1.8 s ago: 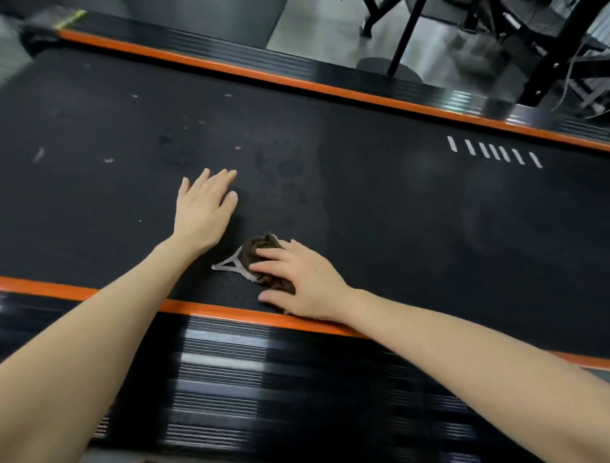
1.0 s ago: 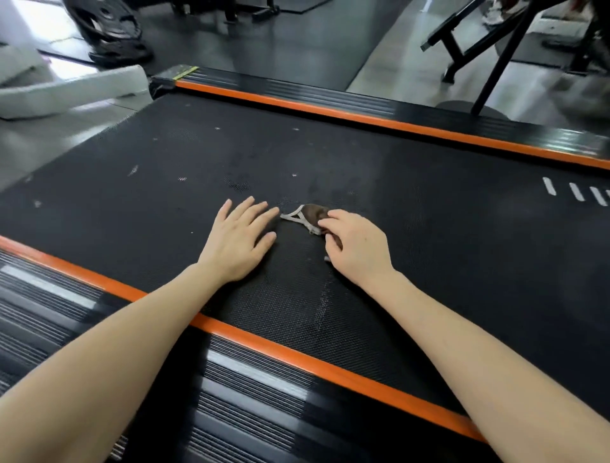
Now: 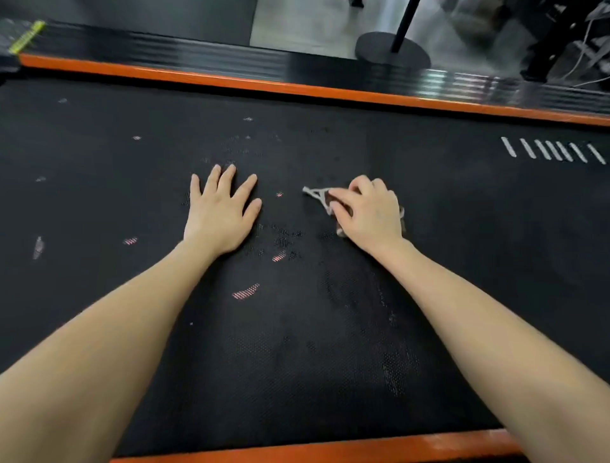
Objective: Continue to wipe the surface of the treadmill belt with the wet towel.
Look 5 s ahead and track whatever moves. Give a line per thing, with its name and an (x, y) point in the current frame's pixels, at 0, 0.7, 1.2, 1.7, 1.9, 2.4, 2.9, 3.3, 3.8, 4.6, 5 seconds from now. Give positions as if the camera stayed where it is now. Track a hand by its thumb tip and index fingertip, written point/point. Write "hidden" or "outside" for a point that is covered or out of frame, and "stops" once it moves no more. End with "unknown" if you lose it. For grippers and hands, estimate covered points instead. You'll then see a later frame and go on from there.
brown towel with gray trim: (360, 213) (354, 194) (354, 151) (359, 151) (362, 135) (352, 125) (331, 138) (328, 180) (318, 280) (269, 324) (260, 277)
left hand: (257, 199)/(251, 174) (266, 177)/(258, 163) (263, 167)/(256, 146) (262, 166)/(257, 145) (262, 163)/(256, 148) (263, 164)/(256, 149) (259, 164)/(256, 143) (256, 165)/(256, 144) (255, 165)/(255, 145) (175, 260)/(176, 233) (174, 259)/(178, 233)
right hand: (335, 204)/(335, 197) (323, 184)/(331, 182) (329, 131)/(335, 129) (331, 143)/(335, 140) (333, 127)/(342, 114) (328, 105)/(344, 98) (298, 126)/(318, 119) (294, 169)/(308, 165) (279, 282)/(293, 275) (223, 328)/(246, 318) (216, 269)/(238, 262)

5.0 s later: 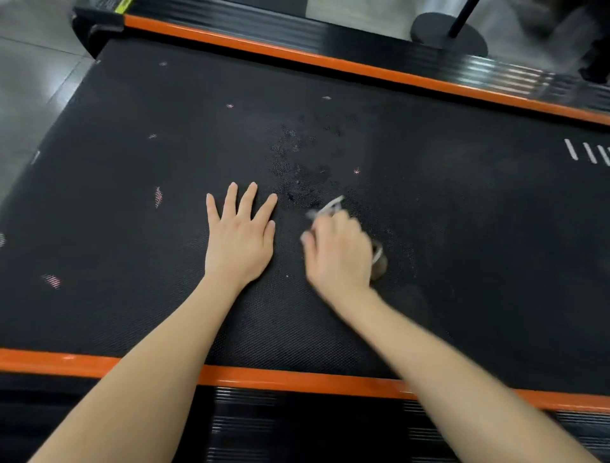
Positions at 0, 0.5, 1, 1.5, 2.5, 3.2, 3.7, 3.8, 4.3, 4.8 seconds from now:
brown towel with gray trim: (345, 243) (344, 269) (352, 228) (361, 144) (386, 236) (389, 232) (375, 175) (402, 220) (372, 319) (367, 326)
left hand: (272, 219)/(269, 198) (268, 219)/(269, 193) (269, 221)/(267, 199) (296, 184)/(292, 165) (295, 185)/(291, 168) (295, 185)/(292, 168) (295, 185)/(291, 167) (293, 184)/(292, 166) stops
right hand: (310, 232)/(324, 228) (314, 252)/(329, 254) (327, 211)/(340, 212) (336, 127)/(346, 127) (361, 229)/(372, 232) (356, 234)/(363, 224) (346, 162)/(352, 159) (375, 208)/(381, 209) (337, 317)/(344, 308) (325, 324)/(336, 315)

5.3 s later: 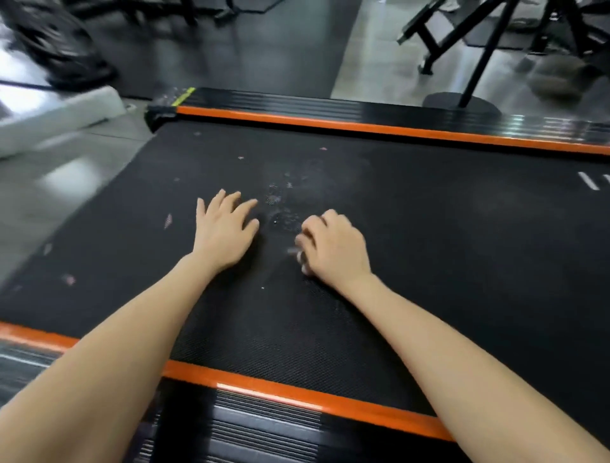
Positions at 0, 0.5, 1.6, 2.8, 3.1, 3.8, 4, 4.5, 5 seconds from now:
brown towel with gray trim: (324, 250) (331, 248) (290, 203) (234, 239) (349, 225) (359, 160) (316, 196) (322, 156) (319, 158)
left hand: (254, 216)/(253, 197) (222, 228)/(223, 207) (224, 185)/(231, 171) (219, 184)/(229, 169) (221, 186)/(230, 170) (253, 172)/(257, 158) stops
right hand: (301, 235)/(309, 236) (300, 265)/(313, 236) (272, 193)/(280, 194) (208, 238)/(220, 229) (326, 213)/(337, 212) (340, 143)/(351, 142) (291, 187)/(300, 187) (300, 144)/(308, 146) (294, 152)/(301, 153)

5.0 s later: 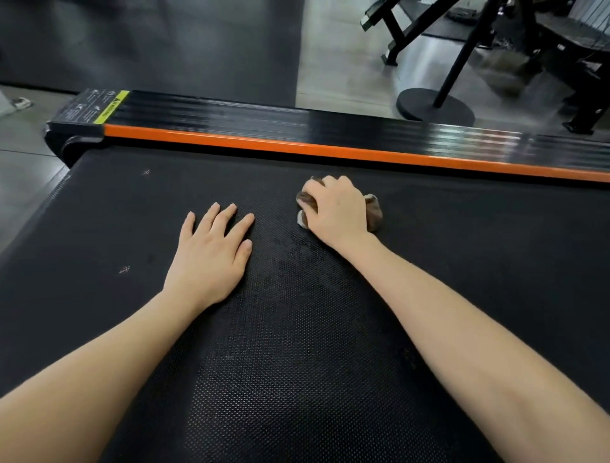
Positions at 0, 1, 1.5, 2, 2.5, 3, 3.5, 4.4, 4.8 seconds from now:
brown towel with gray trim: (337, 206) (331, 183) (317, 284) (314, 409) outside outside (281, 446) (252, 393) (167, 345)
left hand: (249, 238)/(248, 213) (250, 237)/(248, 215) (244, 236)/(246, 208) (237, 238)/(239, 208) (38, 406)/(70, 341) (55, 409)/(77, 351) (60, 402)/(79, 345) (19, 349)/(52, 308) (63, 280)/(74, 240)
right hand: (301, 198)/(309, 197) (294, 168)/(308, 159) (290, 306)/(285, 286) (268, 440)/(269, 402) outside outside (222, 452)/(223, 423) (191, 384)/(206, 363) (123, 333)/(139, 322)

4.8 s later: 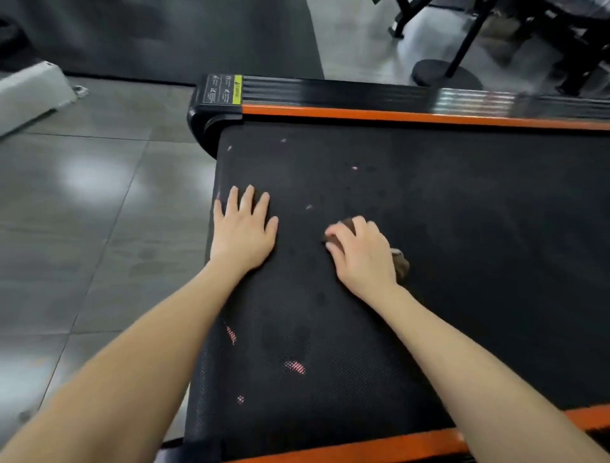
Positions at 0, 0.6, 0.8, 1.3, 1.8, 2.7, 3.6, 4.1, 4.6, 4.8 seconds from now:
brown towel with gray trim: (363, 248) (359, 230) (359, 229) (372, 238) (373, 177) (404, 171) (408, 160) (399, 149) (307, 138) (303, 146)
left hand: (273, 216)/(264, 191) (271, 216)/(261, 191) (273, 207)/(262, 185) (272, 201)/(261, 180) stops
right hand: (331, 244)/(334, 238) (330, 223)/(336, 215) (329, 219)/(335, 212) (341, 230)/(348, 228) (346, 160)/(355, 162) (385, 151)/(396, 153) (389, 142)/(402, 136) (376, 135)/(387, 131) (280, 126)/(286, 121) (275, 147)/(278, 138)

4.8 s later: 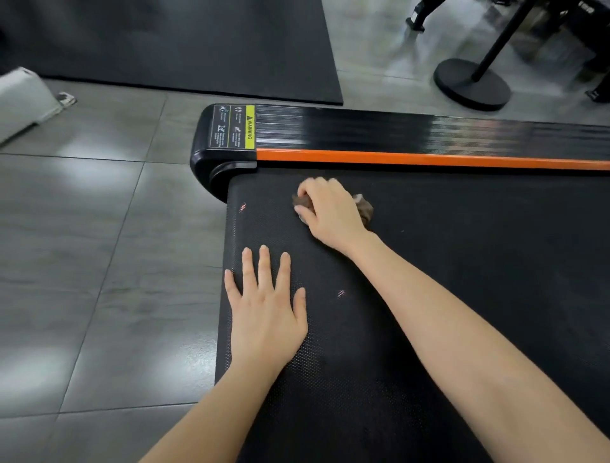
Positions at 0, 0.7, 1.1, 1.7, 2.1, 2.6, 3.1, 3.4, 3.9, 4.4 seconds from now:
brown towel with gray trim: (332, 205) (346, 278) (322, 187) (365, 316) (377, 398) outside outside outside outside outside
left hand: (298, 287)/(279, 260) (295, 288)/(271, 259) (288, 285)/(271, 258) (288, 284)/(272, 250) (288, 284)/(272, 251) (253, 381)/(257, 338) (248, 385)/(256, 344) stops
right hand: (297, 206)/(301, 193) (311, 283)/(316, 278) (289, 179)/(294, 171) (320, 310)/(327, 304) (331, 402)/(339, 386) outside/(333, 451) outside outside outside outside

